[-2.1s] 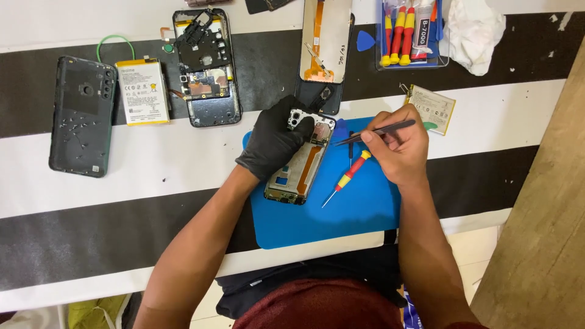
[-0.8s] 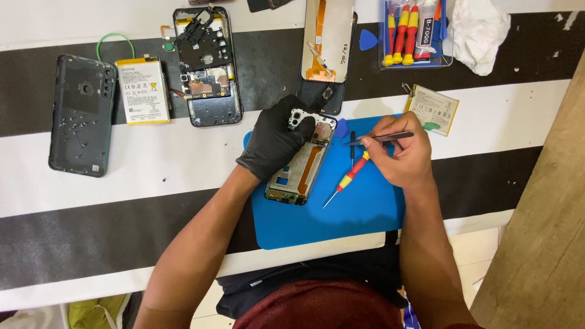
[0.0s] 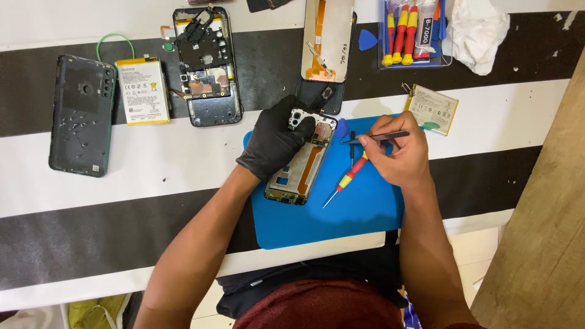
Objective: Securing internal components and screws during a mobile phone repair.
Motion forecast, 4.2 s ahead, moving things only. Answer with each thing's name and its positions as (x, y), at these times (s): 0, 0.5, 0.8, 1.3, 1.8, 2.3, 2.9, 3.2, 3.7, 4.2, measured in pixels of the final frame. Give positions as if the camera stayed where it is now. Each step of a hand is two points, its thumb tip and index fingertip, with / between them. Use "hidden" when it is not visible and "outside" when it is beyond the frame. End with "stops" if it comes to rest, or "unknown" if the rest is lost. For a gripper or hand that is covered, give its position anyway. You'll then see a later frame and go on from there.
metal tweezers: (376, 138) (389, 133) (391, 133) (384, 129) stops
left hand: (323, 120)/(312, 106) (322, 120)/(313, 104) (323, 121)/(311, 110) (321, 119)/(311, 113) (326, 123)/(310, 118) (327, 127)/(312, 125) (326, 124)/(309, 126) (332, 115)/(314, 122) (326, 114)/(315, 112) (324, 115)/(314, 109)
right hand: (361, 134)/(379, 135) (376, 131)/(397, 131) (383, 132)/(403, 128) (380, 128)/(397, 124) stops

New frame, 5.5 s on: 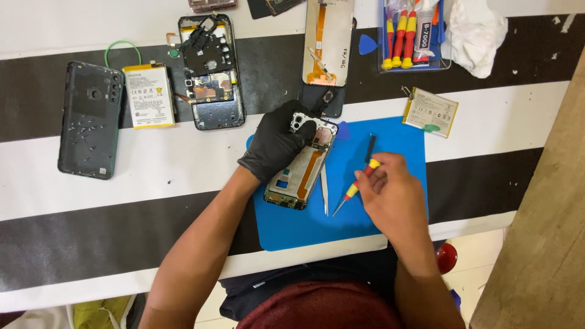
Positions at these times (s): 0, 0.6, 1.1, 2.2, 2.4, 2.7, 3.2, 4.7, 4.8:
red and yellow screwdriver: (357, 186) (386, 123) (367, 108) (372, 112) (367, 121) (356, 122) (357, 114) (363, 119) (362, 120)
left hand: (324, 119)/(312, 107) (325, 120)/(312, 103) (322, 113)/(310, 105) (320, 116)/(305, 104) (321, 118)/(306, 103) (323, 119)/(307, 101) (320, 114)/(309, 104) (311, 111)/(307, 110) (310, 113)/(306, 110)
right hand: (359, 174)/(377, 158) (375, 132)/(406, 103) (366, 111)/(407, 82) (373, 115)/(411, 96) (371, 122)/(398, 106) (354, 127)/(372, 115) (348, 119)/(373, 97) (361, 124)/(385, 113) (362, 122)/(387, 113)

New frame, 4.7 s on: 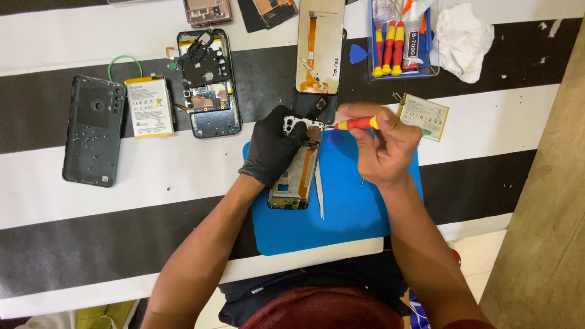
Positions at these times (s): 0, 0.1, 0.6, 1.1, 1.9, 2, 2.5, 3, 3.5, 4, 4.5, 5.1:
open phone chassis with orange flex cable: (297, 164) (297, 163) (297, 164) (297, 164) (297, 158) (297, 158) (292, 156) (292, 155) (298, 152) (294, 150) stops
red and yellow screwdriver: (352, 124) (351, 125) (353, 125) (354, 125) (350, 118) (343, 109) (335, 106) (340, 107) (342, 107) (332, 111) stops
left hand: (304, 118)/(301, 116) (304, 119)/(300, 116) (304, 120)/(299, 118) (305, 118)/(300, 116) (307, 115)/(296, 109) (304, 112)/(294, 106) (300, 112)/(290, 106) (299, 113)/(287, 106) (304, 116)/(291, 106) (309, 109)/(298, 100) (294, 106)/(295, 102) (299, 107)/(292, 99)
right hand: (352, 129)/(373, 118) (353, 127)/(375, 118) (354, 128)/(376, 117) (353, 129)/(378, 116) (354, 121)/(375, 103) (348, 112)/(356, 95) (330, 109)/(339, 96) (331, 113)/(349, 100) (336, 112)/(352, 96) (328, 116)/(343, 104) (320, 117)/(332, 109) (326, 117)/(343, 105)

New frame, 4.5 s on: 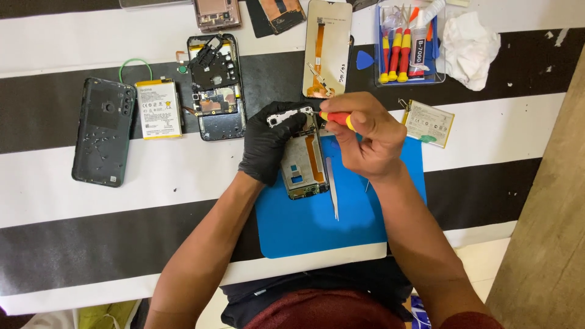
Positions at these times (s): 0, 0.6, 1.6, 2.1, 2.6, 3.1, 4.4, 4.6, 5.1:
red and yellow screwdriver: (335, 117) (338, 117) (334, 112) (337, 110) (339, 113) (334, 113) (336, 120) (416, 91) (382, 92)
left hand: (300, 111)/(301, 108) (305, 113)/(299, 104) (313, 111)/(301, 101) (303, 106)/(301, 99) (311, 116)/(297, 103) (311, 111)/(299, 102) (310, 113)/(299, 98) (303, 119)/(302, 98) (298, 117)/(300, 99)
right hand: (327, 123)/(339, 116) (333, 123)/(350, 113) (326, 116)/(342, 105) (331, 116)/(349, 105) (329, 119)/(351, 109) (324, 120)/(342, 111) (333, 122)/(350, 120) (417, 94)/(461, 88) (389, 85)/(420, 63)

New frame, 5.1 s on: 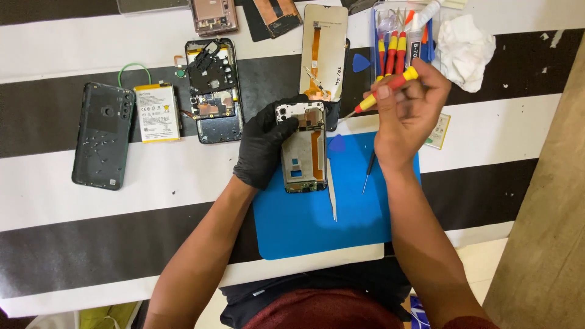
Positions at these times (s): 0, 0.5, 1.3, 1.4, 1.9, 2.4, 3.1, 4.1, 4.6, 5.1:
open phone chassis with orange flex cable: (303, 149) (300, 153) (304, 162) (304, 162) (305, 163) (303, 164) (292, 157) (301, 183) (305, 193) (303, 192)
red and yellow screwdriver: (378, 95) (349, 143) (334, 130) (334, 130) (333, 133) (332, 124) (355, 144) (337, 172) stops
small black screwdriver: (369, 170) (369, 170) (369, 170) (369, 170) (369, 170) (369, 170) (369, 170) (366, 132) (336, 142) (320, 164)
left hand: (295, 120)/(297, 102) (296, 114)/(298, 87) (314, 126)/(301, 116) (309, 129)/(299, 117) (306, 130)/(299, 122) (307, 122)/(298, 112) (291, 113)/(289, 97) (297, 142)/(319, 105) (314, 147)/(309, 126) (316, 143)/(300, 123)
right hand: (384, 88)/(415, 66) (338, 107)/(332, 101) (324, 129)/(321, 124) (321, 129)/(318, 125) (316, 129)/(316, 126) (325, 128)/(317, 112) (345, 150)/(338, 123) (377, 132)/(391, 121) (350, 150)/(359, 145) (321, 171)/(326, 170)

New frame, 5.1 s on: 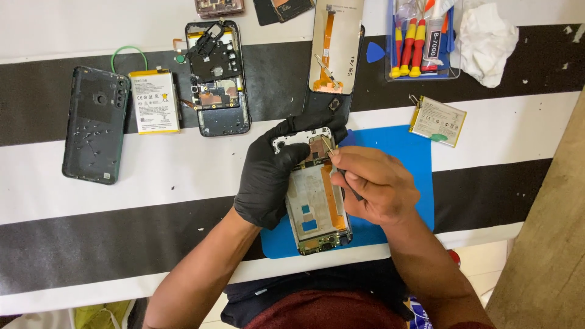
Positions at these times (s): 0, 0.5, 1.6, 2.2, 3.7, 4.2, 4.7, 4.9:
open phone chassis with orange flex cable: (314, 192) (313, 193) (314, 194) (311, 195) (313, 191) (315, 184) (324, 174) (325, 172)
small black screwdriver: (342, 168) (358, 163) (368, 160) (375, 147) (377, 142) (387, 120) (381, 127) (383, 126)
left hand: (330, 140)/(311, 117) (330, 142)/(314, 123) (341, 152)/(336, 127) (337, 151)/(320, 131) (335, 154)/(315, 122) (335, 157)/(316, 121) (338, 152)/(320, 113) (334, 149)/(324, 121)
right hand: (334, 171)/(340, 171) (350, 160)/(356, 158) (364, 156)/(368, 154) (371, 140)/(374, 142) (374, 136)/(378, 138) (382, 122)/(374, 117) (354, 127)/(352, 130) (359, 123)/(359, 128)

